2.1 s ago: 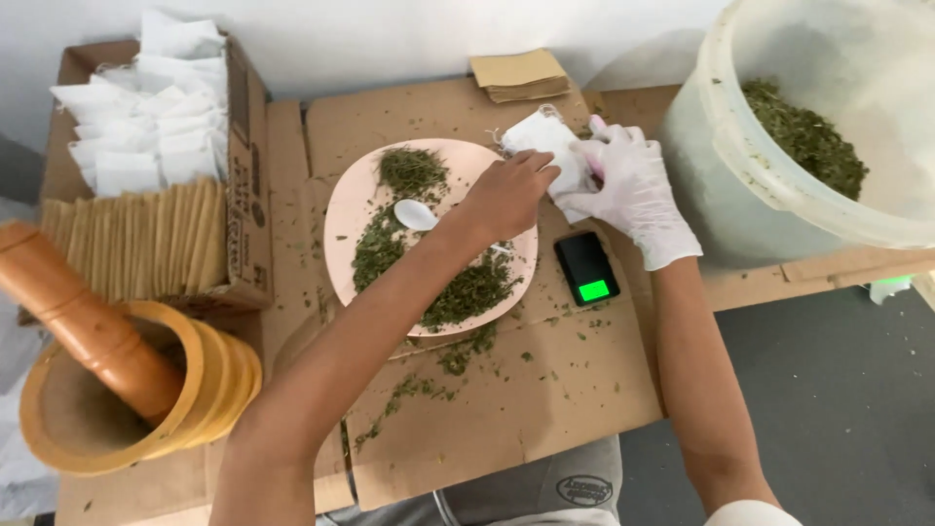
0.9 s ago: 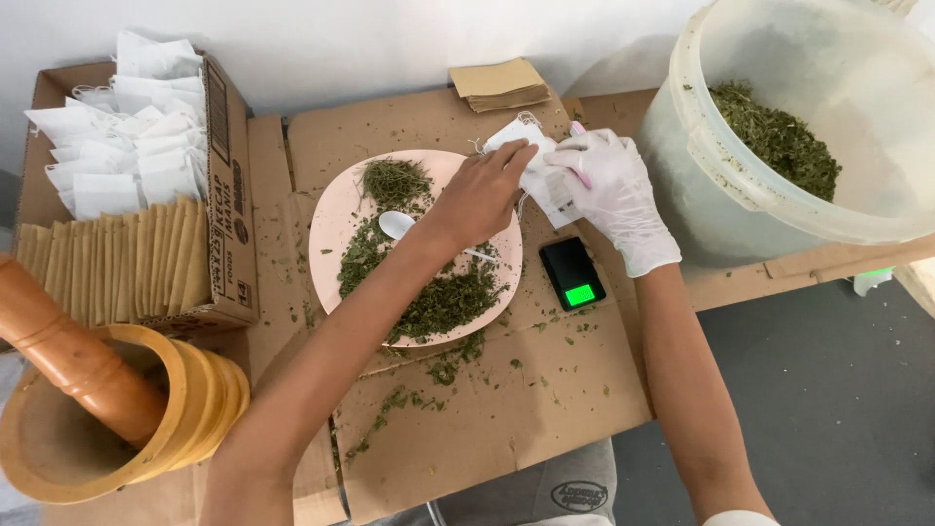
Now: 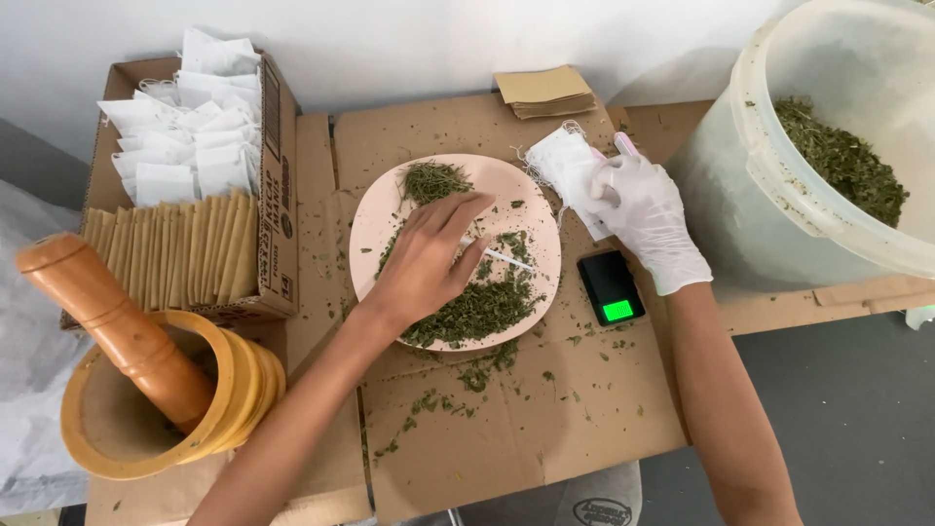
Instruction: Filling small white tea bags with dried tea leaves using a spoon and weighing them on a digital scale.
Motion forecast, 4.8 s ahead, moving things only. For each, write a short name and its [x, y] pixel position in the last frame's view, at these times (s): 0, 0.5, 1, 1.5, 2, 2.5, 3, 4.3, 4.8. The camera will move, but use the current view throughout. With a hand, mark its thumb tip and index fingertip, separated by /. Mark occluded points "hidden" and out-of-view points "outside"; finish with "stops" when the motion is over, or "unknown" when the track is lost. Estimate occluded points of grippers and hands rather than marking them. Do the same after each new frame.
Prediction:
white tea bag: hidden [592, 183] [578, 169] [424, 234] [416, 254] [428, 257] [424, 264] [424, 252] [421, 269]
left hand: [483, 243]/[492, 203] [436, 269]/[448, 241] [438, 273]/[436, 232] [398, 250]/[395, 278] [401, 247]/[408, 260] [411, 248]/[419, 260] [419, 254]/[417, 255] [435, 268]/[433, 267] [426, 254]/[432, 264]
right hand: [588, 198]/[601, 196] [604, 165]/[608, 163] [593, 168]/[590, 162] [438, 239]/[461, 196] [434, 258]/[437, 255] [441, 258]/[454, 224] [433, 262]/[430, 235] [452, 256]/[455, 252] [439, 265]/[439, 265]

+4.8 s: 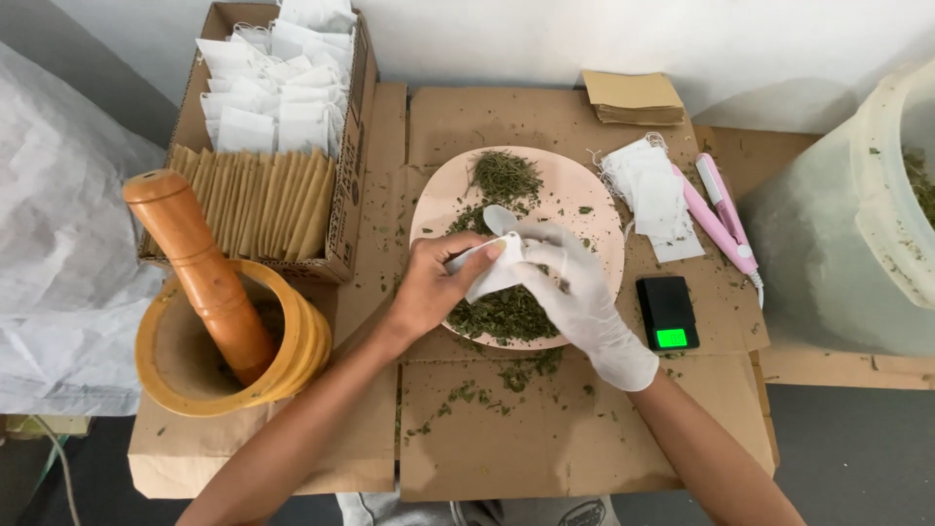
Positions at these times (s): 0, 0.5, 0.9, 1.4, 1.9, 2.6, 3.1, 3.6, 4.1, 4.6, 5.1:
white tea bag: [494, 266] [509, 239] [507, 255] [501, 282] [512, 243] [513, 258] [501, 272] [500, 252] [496, 257] [457, 231] [433, 215]
white plastic spoon: [514, 231] [514, 231] [514, 231] [514, 231] [514, 231] [514, 231] [514, 231] [514, 231] [514, 231] [536, 252] [544, 219]
left hand: [502, 252]/[505, 263] [506, 258]/[514, 252] [524, 284]/[525, 273] [518, 273]/[521, 268] [519, 272]/[521, 276] [516, 272]/[520, 264] [502, 254]/[509, 260] [517, 288]/[505, 210] [505, 276]/[503, 233] [469, 240]/[453, 200] [451, 222]/[427, 190]
right hand: [513, 265]/[513, 265] [534, 255]/[517, 258] [537, 254]/[515, 264] [495, 300]/[479, 249] [514, 294]/[498, 257] [541, 263]/[517, 226] [513, 274]/[498, 234] [521, 264]/[529, 256] [512, 274]/[513, 259] [533, 260]/[553, 241] [565, 221]/[571, 220]

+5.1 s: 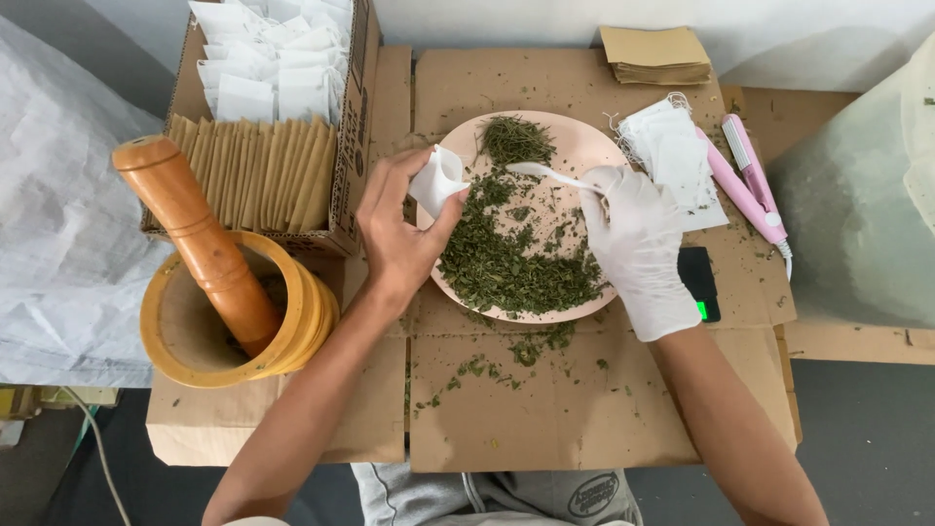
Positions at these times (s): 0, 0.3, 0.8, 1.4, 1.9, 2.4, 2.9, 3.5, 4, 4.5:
white plastic spoon: [555, 175] [532, 176] [538, 161] [539, 154] [531, 162] [530, 163] [509, 170] [536, 233] [520, 297] [551, 291]
right hand: [580, 186]/[586, 184] [557, 176]/[559, 176] [562, 161]/[562, 160] [568, 157]/[563, 155] [552, 167]/[548, 168] [552, 171]/[552, 171] [530, 163]/[520, 167] [574, 253]/[538, 235] [555, 336]/[522, 304] [581, 328]/[561, 298]

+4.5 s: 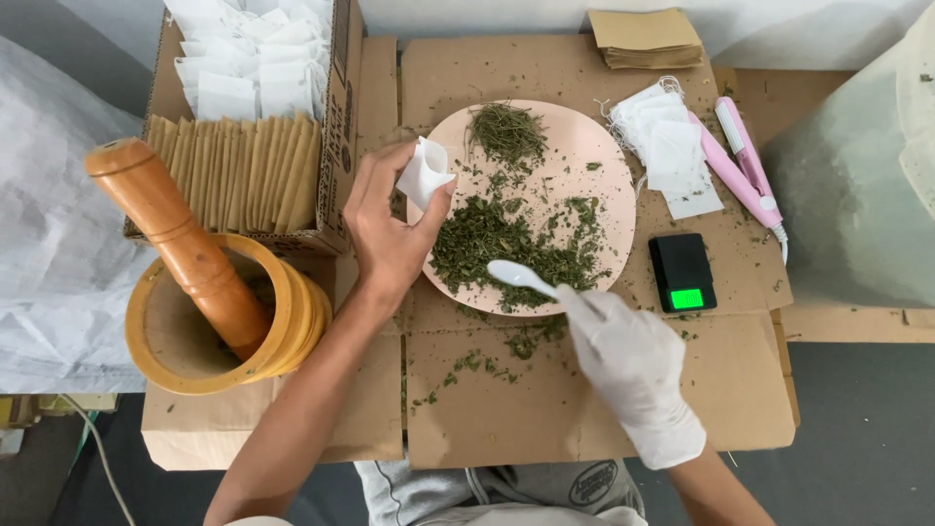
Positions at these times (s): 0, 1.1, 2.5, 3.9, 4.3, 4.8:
white tea bag: [427, 172] [429, 173] [422, 171] [470, 199] [482, 206] [493, 216]
white plastic spoon: [544, 286] [542, 280] [479, 165] [581, 218] [596, 220] [593, 212]
left hand: [447, 181]/[418, 145] [453, 183]/[419, 145] [443, 177]/[410, 140] [485, 223]/[471, 159] [492, 234]/[483, 171] [501, 239]/[500, 181]
right hand: [577, 320]/[556, 290] [586, 292]/[560, 281] [494, 151]/[487, 155] [620, 221]/[612, 223] [610, 231]/[619, 217] [625, 208]/[621, 198]

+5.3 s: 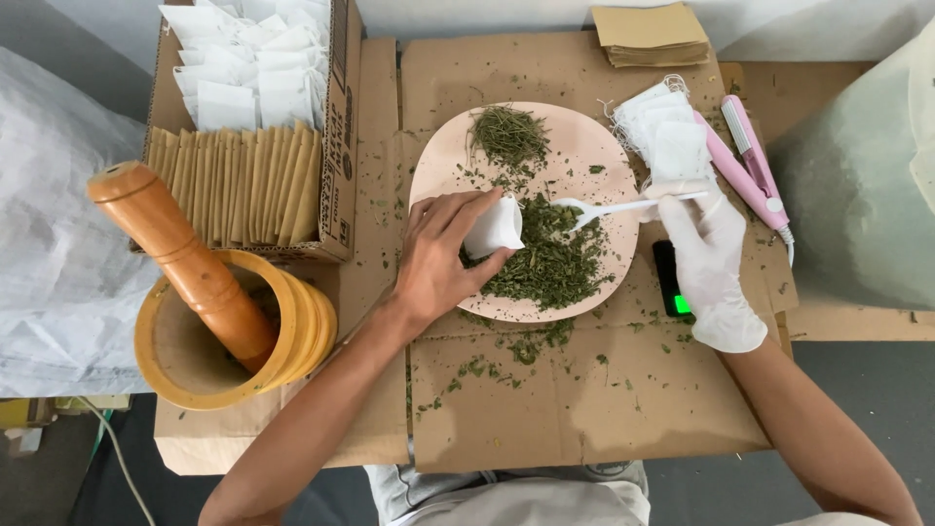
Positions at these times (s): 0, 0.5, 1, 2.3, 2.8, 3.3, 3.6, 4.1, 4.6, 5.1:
white tea bag: [495, 226] [499, 228] [498, 232] [478, 217] [480, 219] [487, 223] [491, 227] [485, 226] [471, 210] [474, 213]
white plastic spoon: [608, 209] [607, 216] [566, 222] [570, 207] [576, 206] [595, 195] [571, 213] [542, 247] [567, 206] [579, 203]
left hand: [502, 253]/[498, 193] [506, 253]/[500, 198] [506, 255]/[502, 202] [497, 240]/[477, 182] [499, 242]/[479, 182] [505, 245]/[488, 184] [506, 246]/[496, 192] [503, 243]/[494, 192] [490, 232]/[467, 172] [496, 236]/[470, 173]
right hand: [666, 200]/[651, 190] [671, 209]/[655, 204] [605, 215]/[604, 205] [613, 187]/[595, 186] [622, 180]/[605, 179] [658, 175]/[638, 173] [636, 210]/[614, 200] [591, 272]/[564, 286] [612, 191]/[597, 189] [632, 182]/[613, 178]

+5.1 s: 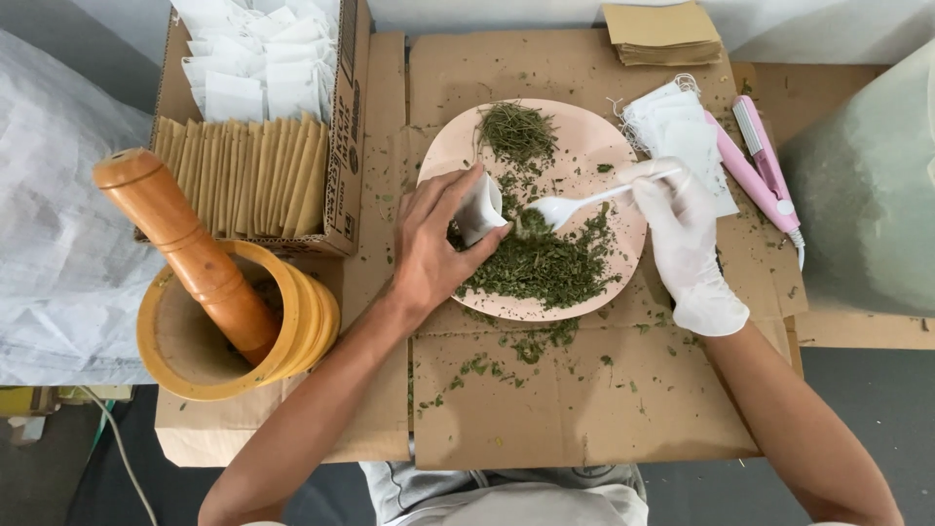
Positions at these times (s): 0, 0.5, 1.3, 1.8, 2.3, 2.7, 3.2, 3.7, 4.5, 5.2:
white tea bag: [481, 209] [491, 215] [484, 207] [460, 197] [571, 234] [556, 235] [559, 240] [552, 228] [552, 226] [554, 218]
white plastic spoon: [587, 200] [588, 197] [586, 192] [549, 238] [529, 241] [512, 243] [512, 243] hidden hidden hidden
left hand: [502, 233]/[477, 168] [508, 242]/[490, 179] [504, 234]/[482, 171] [430, 180]/[465, 162] [557, 233]/[601, 205] [550, 234]/[565, 238] [557, 249]/[553, 251] [558, 256]/[564, 247] [544, 241]/[557, 227] [530, 226]/[535, 230]
right hand: [641, 181]/[623, 177] [652, 192]/[633, 187] [640, 203]/[627, 194] [589, 209]/[595, 204] [578, 232]/[584, 234] [579, 233]/[590, 225] [584, 229]/[597, 230] stops

